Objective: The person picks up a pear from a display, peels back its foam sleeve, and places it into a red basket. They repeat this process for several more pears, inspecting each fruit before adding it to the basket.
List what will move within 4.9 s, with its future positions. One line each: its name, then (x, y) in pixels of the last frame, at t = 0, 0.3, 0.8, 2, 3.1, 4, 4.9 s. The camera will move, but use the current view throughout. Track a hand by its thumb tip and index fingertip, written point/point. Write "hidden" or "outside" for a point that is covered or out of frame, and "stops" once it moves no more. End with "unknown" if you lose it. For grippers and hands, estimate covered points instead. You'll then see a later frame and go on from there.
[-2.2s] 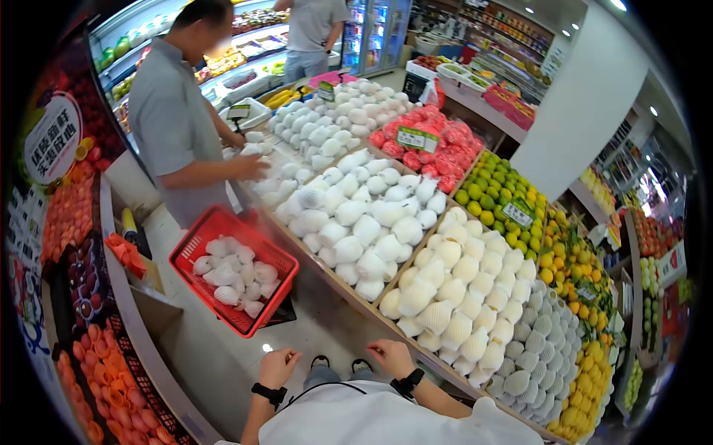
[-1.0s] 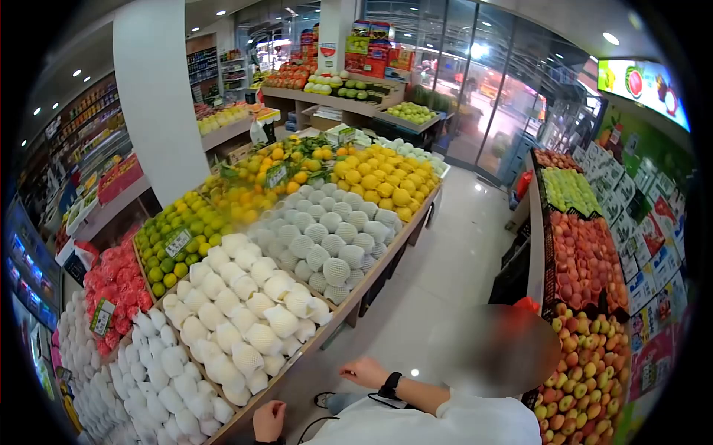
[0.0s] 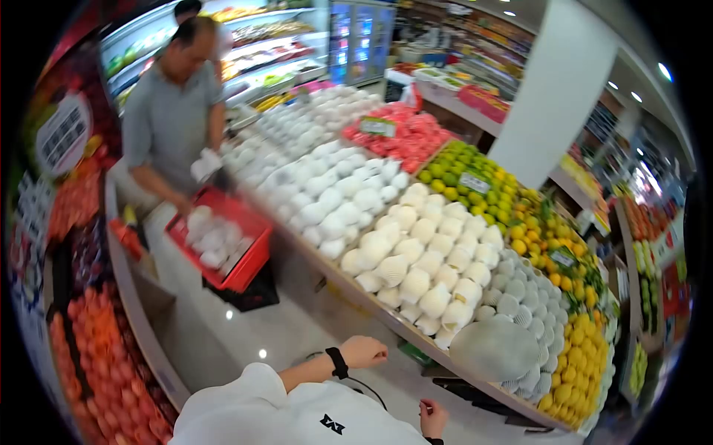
left hand: (379, 355)/(378, 352) (318, 354)/(317, 352) (250, 313)/(250, 313) (258, 292)/(247, 268) (247, 309)/(236, 290) (242, 310)/(236, 286) (243, 330)/(238, 306)
right hand: (420, 401)/(421, 399) (405, 374)/(406, 373) (314, 315)/(314, 312) (329, 268)/(329, 243) (312, 268)/(306, 247) (321, 292)/(322, 270) (332, 325)/(336, 303)

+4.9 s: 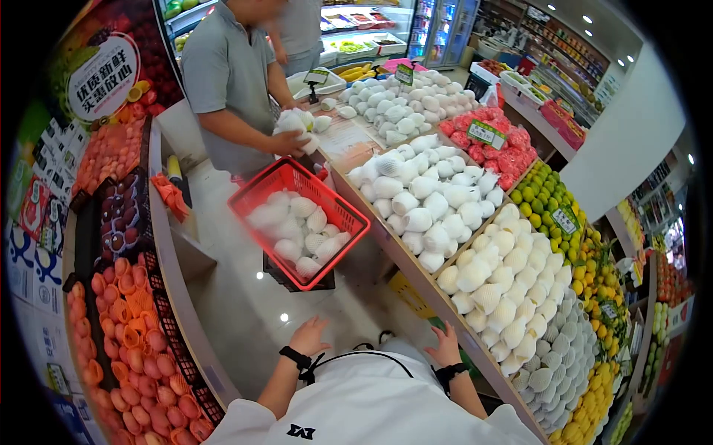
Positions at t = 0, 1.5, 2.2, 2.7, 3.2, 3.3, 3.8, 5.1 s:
left hand: (329, 344)/(326, 316) (236, 373)/(220, 353) (196, 289)/(190, 270) (180, 233)/(182, 219) (185, 215)/(190, 204) (183, 209)/(188, 199) (177, 200)/(180, 195) (173, 148)/(174, 147)
right hand: (426, 347)/(434, 325) (287, 329)/(276, 311) (260, 259)/(258, 243) (227, 224)/(230, 215) (197, 190)/(202, 183) (195, 189)/(199, 183) (188, 173)/(192, 168) (191, 118)/(192, 117)

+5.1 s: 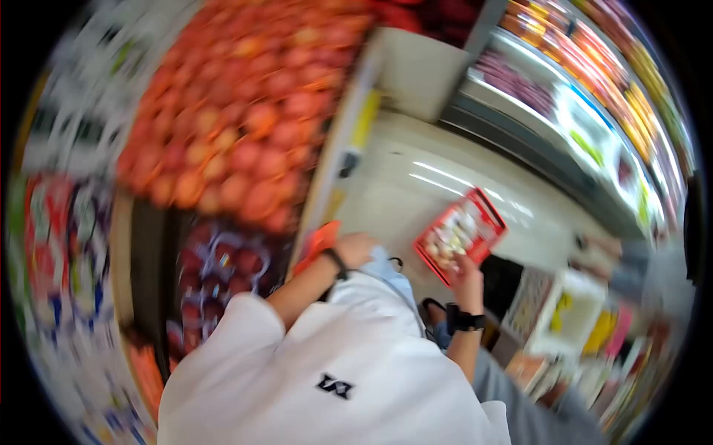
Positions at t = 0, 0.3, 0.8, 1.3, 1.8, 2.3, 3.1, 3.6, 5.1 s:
left hand: (371, 257)/(376, 241) (380, 231)/(380, 220) (389, 107)/(386, 110) (392, 102)/(389, 104) (481, 93)/(479, 94) (558, 175)/(557, 179) (517, 137)/(513, 138) (524, 160)/(520, 164) (521, 155)/(516, 156)
right hand: (449, 267)/(454, 254) (451, 221)/(450, 207) (493, 179)/(498, 176) (512, 222)/(516, 224) (515, 216)/(517, 223) (488, 220)/(488, 228) (396, 215)/(392, 215) (443, 207)/(441, 212) (428, 195)/(424, 197)

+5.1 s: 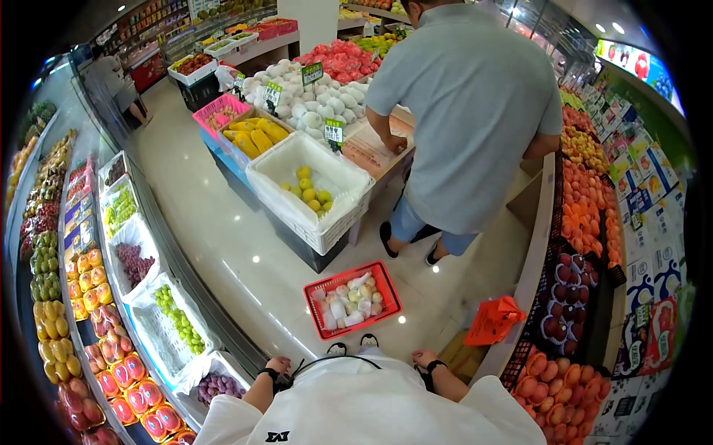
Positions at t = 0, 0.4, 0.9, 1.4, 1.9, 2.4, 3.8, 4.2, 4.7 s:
left hand: (288, 358)/(290, 358) (292, 357)/(293, 356) (293, 357)/(294, 357) (293, 356)/(296, 356) (294, 360)/(296, 360) (295, 360)/(296, 360) (308, 324)/(298, 320) (318, 317)/(310, 315) (314, 311)/(313, 307)
right hand: (411, 353)/(411, 352) (410, 350)/(410, 347) (413, 351)/(413, 348) (413, 352)/(413, 349) (413, 355)/(413, 352) (413, 354)/(413, 351) (396, 313)/(398, 307) (391, 305)/(401, 297) (393, 308)/(394, 301)

